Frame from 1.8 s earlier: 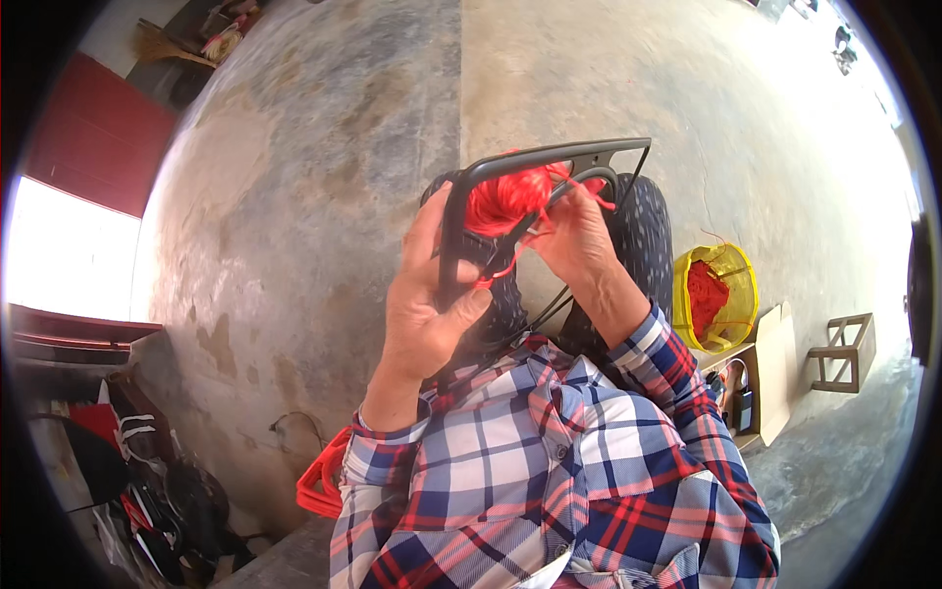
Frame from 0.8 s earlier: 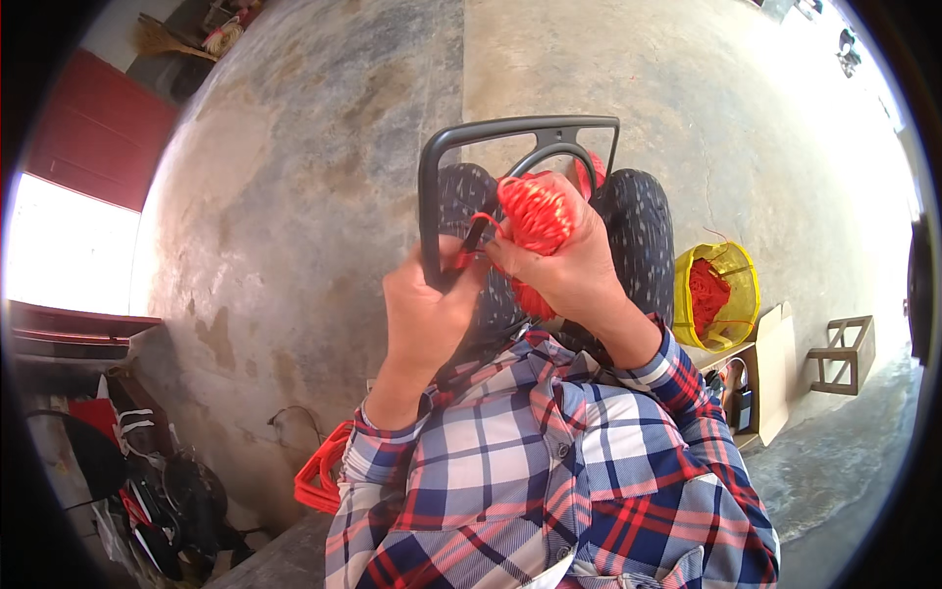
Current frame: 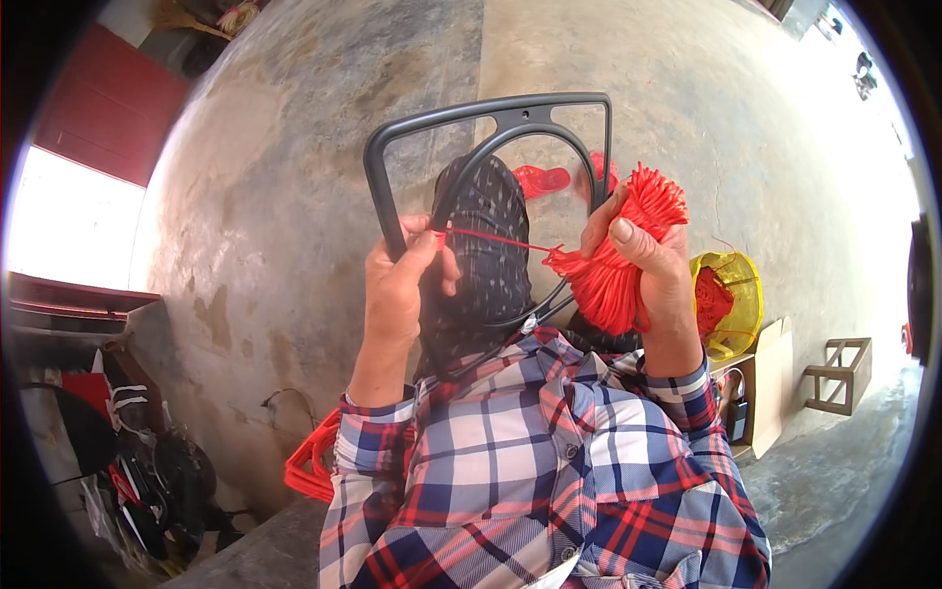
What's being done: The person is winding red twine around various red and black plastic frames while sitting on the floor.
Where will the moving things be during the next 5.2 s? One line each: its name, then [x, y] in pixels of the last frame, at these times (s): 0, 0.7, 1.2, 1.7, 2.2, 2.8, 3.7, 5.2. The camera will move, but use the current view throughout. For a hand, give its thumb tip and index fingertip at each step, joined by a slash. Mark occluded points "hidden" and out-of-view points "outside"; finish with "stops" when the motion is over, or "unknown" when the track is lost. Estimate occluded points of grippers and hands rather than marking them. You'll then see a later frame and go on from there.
black plastic frame with inner ring: [509, 230] [507, 229] [544, 220] [563, 239] [527, 230] [523, 226] [562, 239] [553, 228]
bundle of red twine: [624, 253] [593, 225] [513, 227] [538, 201] [588, 251] [552, 216] [519, 188] [522, 247]
left hand: [429, 229]/[436, 221] [449, 245]/[440, 230] [500, 258]/[501, 196] [507, 289]/[518, 246] [469, 251]/[463, 229] [467, 244]/[457, 210] [515, 273]/[514, 228] [506, 252]/[495, 176]
right hand: [612, 226]/[609, 210] [602, 181]/[595, 171] [524, 195]/[519, 177] [573, 156]/[540, 146] [656, 231]/[599, 195] [592, 208]/[565, 179] [571, 173]/[548, 170] [565, 191]/[549, 193]

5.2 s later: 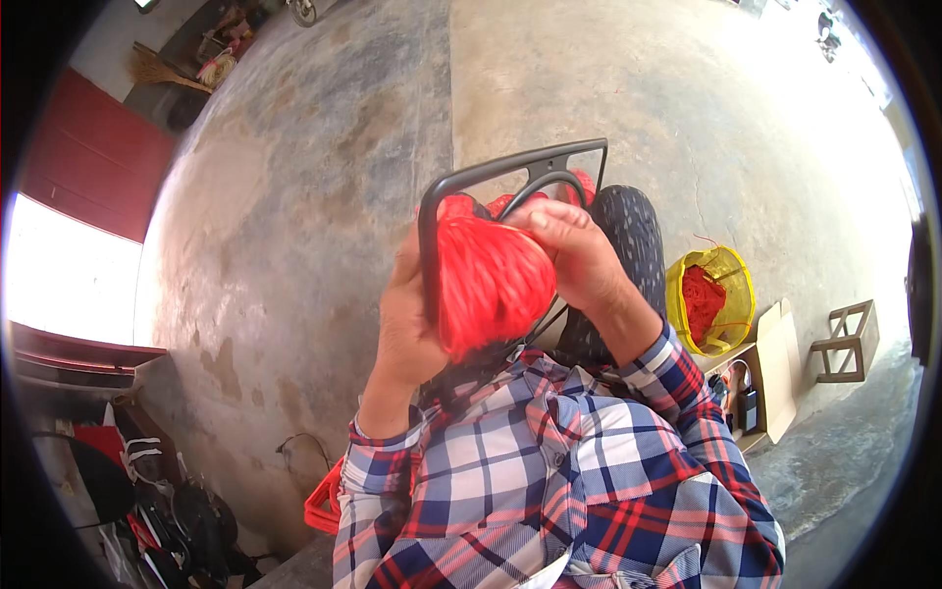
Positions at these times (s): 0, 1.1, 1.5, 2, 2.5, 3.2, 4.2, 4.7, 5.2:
black plastic frame with inner ring: [515, 256] [485, 263] [484, 261] [509, 257] [524, 263] [473, 263] [527, 265] [507, 261] [490, 264]
bundle of red twine: [489, 277] [587, 311] [520, 274] [480, 271] [496, 208] [679, 325] [495, 271] [554, 257] [608, 307]
left hand: [476, 283]/[457, 216] [427, 280]/[418, 259] [438, 285]/[431, 278] [478, 300]/[458, 224] [482, 312]/[475, 284] [414, 285]/[404, 250] [488, 324]/[486, 257] [453, 295]/[448, 283] [434, 283]/[426, 254]
right hand: [522, 221]/[509, 224] [621, 274]/[554, 260] [529, 292]/[497, 218] [535, 224]/[501, 221] [559, 192]/[527, 187] [743, 275]/[678, 294] [524, 220]/[494, 222] [586, 227]/[552, 225] [652, 256]/[592, 266]

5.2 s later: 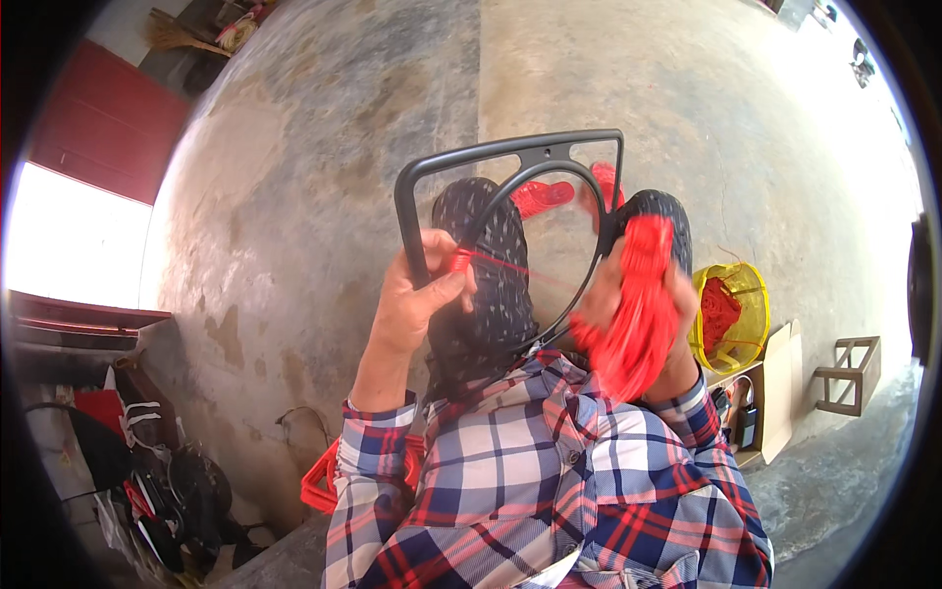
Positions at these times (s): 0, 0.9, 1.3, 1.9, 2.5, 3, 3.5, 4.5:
black plastic frame with inner ring: [521, 256] [574, 261] [563, 259] [524, 247] [523, 247] [562, 259] [578, 271] [520, 252]
bundle of red twine: [636, 312] [551, 265] [568, 227] [625, 310] [559, 273] [517, 261] [569, 231] [609, 313]
left hand: [464, 271]/[457, 240] [522, 318]/[526, 249] [507, 300]/[504, 271] [465, 266]/[457, 228] [472, 272]/[459, 230] [513, 315]/[513, 240] [514, 331]/[532, 268] [457, 267]/[448, 214]
right hand: [684, 267]/[625, 270] [579, 212]/[543, 215] [615, 217]/[585, 199] [667, 325]/[614, 276] [583, 270]/[567, 214] [577, 214]/[547, 214] [602, 186]/[555, 186] [674, 307]/[608, 264]

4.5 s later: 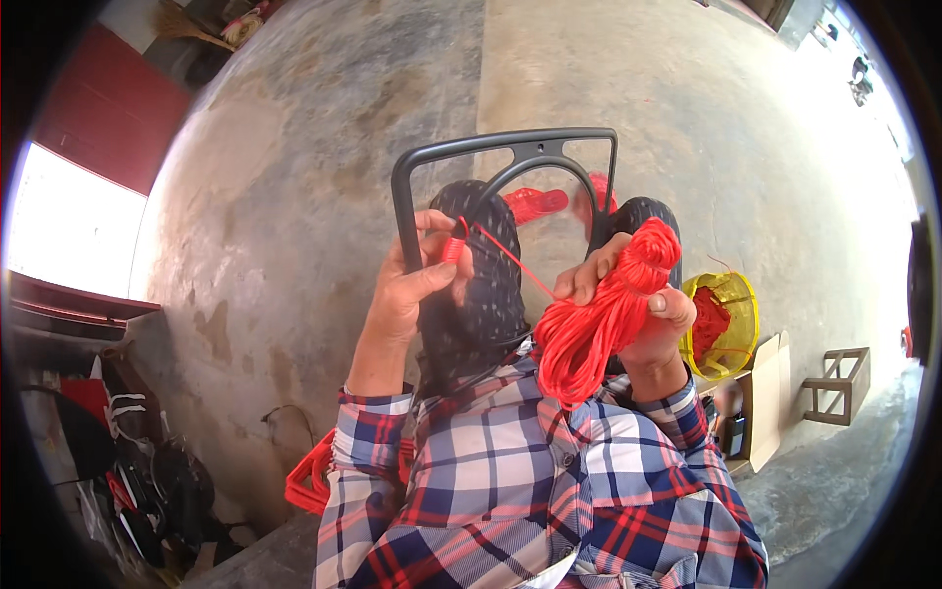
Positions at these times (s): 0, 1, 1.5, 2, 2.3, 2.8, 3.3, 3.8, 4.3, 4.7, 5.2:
black plastic frame with inner ring: [518, 253] [510, 257] [551, 259] [581, 268] [543, 260] [498, 253] [539, 255] [563, 265] [522, 252] [498, 253] [497, 254]
bundle of red twine: [606, 315] [586, 241] [527, 254] [552, 262] [576, 271] [659, 267] [517, 261] [528, 274] [621, 284] [694, 336] [702, 278]
left hand: [455, 265]/[448, 213] [456, 259]/[449, 235] [496, 281]/[487, 189] [529, 322]/[533, 234] [486, 291]/[481, 262] [439, 261]/[434, 232] [489, 283]/[471, 201] [505, 330]/[498, 239] [470, 287]/[468, 247] [435, 266]/[431, 221] [429, 260]/[419, 228]
right hand: [671, 310]/[607, 266] [630, 230]/[598, 200] [535, 221]/[541, 211] [594, 199]/[561, 184] [627, 242]/[598, 224] [709, 222]/[676, 205] [518, 227]/[532, 199] [548, 212]/[517, 216] [669, 268]/[609, 229] [753, 327]/[686, 320] [728, 238]/[708, 236]

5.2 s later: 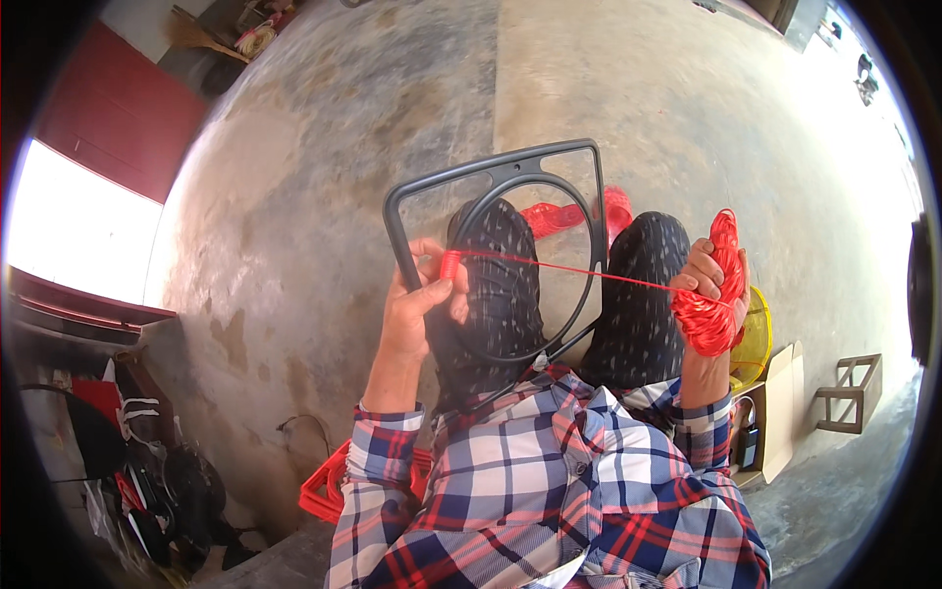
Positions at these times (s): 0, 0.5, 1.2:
black plastic frame with inner ring: [515, 271] [541, 268] [597, 288]
bundle of red twine: [712, 292] [600, 277] [586, 283]
left hand: [450, 276]/[440, 245] [490, 291]/[484, 246] [533, 340]/[557, 254]
right hand: [737, 251]/[718, 250] [607, 291]/[585, 236] [601, 224]/[566, 223]

